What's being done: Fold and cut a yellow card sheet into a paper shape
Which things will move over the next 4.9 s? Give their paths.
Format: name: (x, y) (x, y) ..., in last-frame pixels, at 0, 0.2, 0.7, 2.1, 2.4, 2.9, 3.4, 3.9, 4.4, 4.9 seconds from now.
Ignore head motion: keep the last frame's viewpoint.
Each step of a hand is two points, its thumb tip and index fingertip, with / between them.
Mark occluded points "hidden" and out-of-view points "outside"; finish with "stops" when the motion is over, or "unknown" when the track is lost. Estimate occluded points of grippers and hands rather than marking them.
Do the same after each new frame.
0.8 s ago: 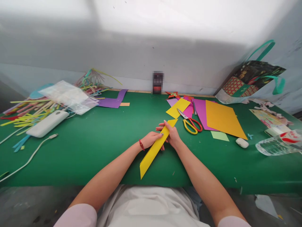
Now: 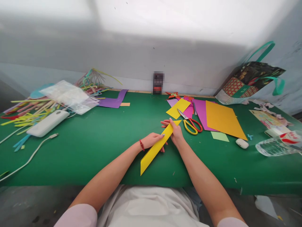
folded yellow card strip: (158, 146) (157, 146) (156, 138) (158, 143) (158, 139) (158, 141) (158, 143) (156, 144) (156, 145) (157, 139)
left hand: (167, 134)/(167, 145) (166, 134)/(166, 145) (160, 126)/(161, 136) (165, 132)/(166, 144) (163, 130)/(164, 141) (164, 130)/(164, 141) (164, 131)/(165, 140) (163, 131)/(164, 141) (164, 132)/(165, 143) (162, 128)/(159, 139)
right hand: (169, 118)/(165, 122) (169, 118)/(164, 119) (158, 126)/(149, 129) (161, 124)/(157, 127) (159, 125)/(151, 131) (158, 126)/(152, 131) (159, 128)/(154, 130) (166, 120)/(161, 120) (162, 122)/(167, 132) (161, 123)/(166, 135)

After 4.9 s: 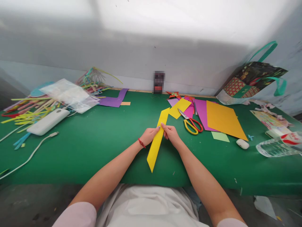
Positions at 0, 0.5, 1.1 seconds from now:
folded yellow card strip: (157, 138) (158, 136) (154, 130)
left hand: (163, 128)/(160, 138) (162, 125)/(157, 136) (155, 120)/(150, 131)
right hand: (162, 122)/(166, 135) (161, 123)/(164, 136) (152, 133)/(157, 142)

